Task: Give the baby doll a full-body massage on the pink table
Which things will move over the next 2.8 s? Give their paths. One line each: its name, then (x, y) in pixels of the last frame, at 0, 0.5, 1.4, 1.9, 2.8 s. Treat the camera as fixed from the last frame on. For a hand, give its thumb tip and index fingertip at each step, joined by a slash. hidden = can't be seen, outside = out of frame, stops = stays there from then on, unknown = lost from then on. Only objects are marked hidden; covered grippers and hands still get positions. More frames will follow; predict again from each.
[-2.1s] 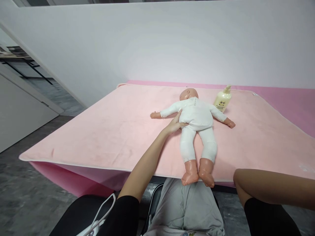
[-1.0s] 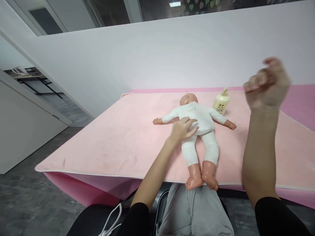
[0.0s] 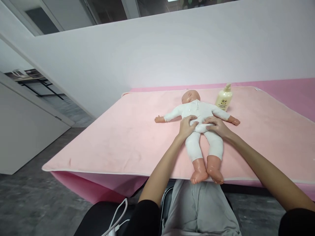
left hand: (197, 123)/(198, 119) (195, 119)/(196, 117) (194, 116)/(196, 115) (192, 111)/(197, 109) (189, 109)/(191, 107)
right hand: (205, 126)/(204, 127) (201, 119)/(198, 115) (205, 114)/(200, 109) (199, 110)/(199, 112) (198, 108)/(198, 109)

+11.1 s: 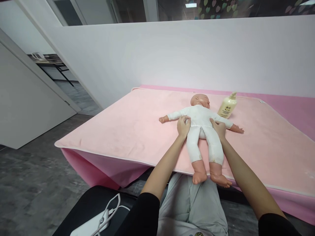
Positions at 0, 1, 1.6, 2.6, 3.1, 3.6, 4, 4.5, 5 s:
baby doll with white cloth body: (201, 122) (201, 122) (201, 122) (201, 124) (200, 125) (197, 126) stops
left hand: (188, 120)/(190, 119) (187, 120)/(190, 118) (187, 119)/(190, 118) (202, 101)/(203, 96) (198, 100)/(197, 95) (192, 95)/(194, 94) (194, 96)/(196, 94) (193, 98)/(196, 93) (191, 98)/(194, 94)

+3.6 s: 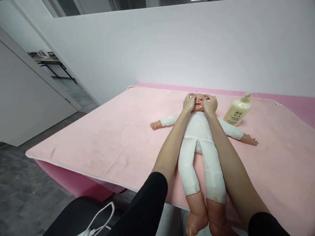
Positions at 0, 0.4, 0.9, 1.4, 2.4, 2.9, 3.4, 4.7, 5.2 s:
left hand: (194, 95)/(196, 95) (196, 98)/(199, 94) (194, 99)/(198, 94) (192, 100)/(197, 95) (191, 102)/(197, 95) (195, 99)/(197, 95) (191, 101)/(197, 95) (190, 101)/(197, 95) (195, 99)/(197, 95)

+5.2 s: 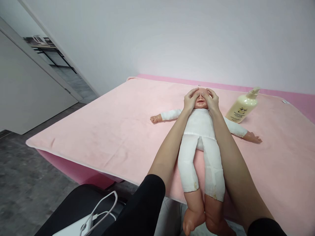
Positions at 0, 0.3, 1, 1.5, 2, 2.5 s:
right hand: (202, 93)/(205, 89) (204, 92)/(205, 89) (209, 93)/(205, 89) stops

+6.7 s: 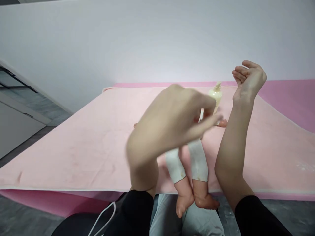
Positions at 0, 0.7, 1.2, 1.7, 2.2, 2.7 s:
baby doll with white cloth body: (184, 140) (184, 140) (184, 140) (184, 127) stops
right hand: (242, 74)/(243, 63) (218, 79)/(218, 77) (211, 75)/(209, 71) (180, 101)/(185, 89) (181, 105)/(186, 90) (184, 100)/(185, 91)

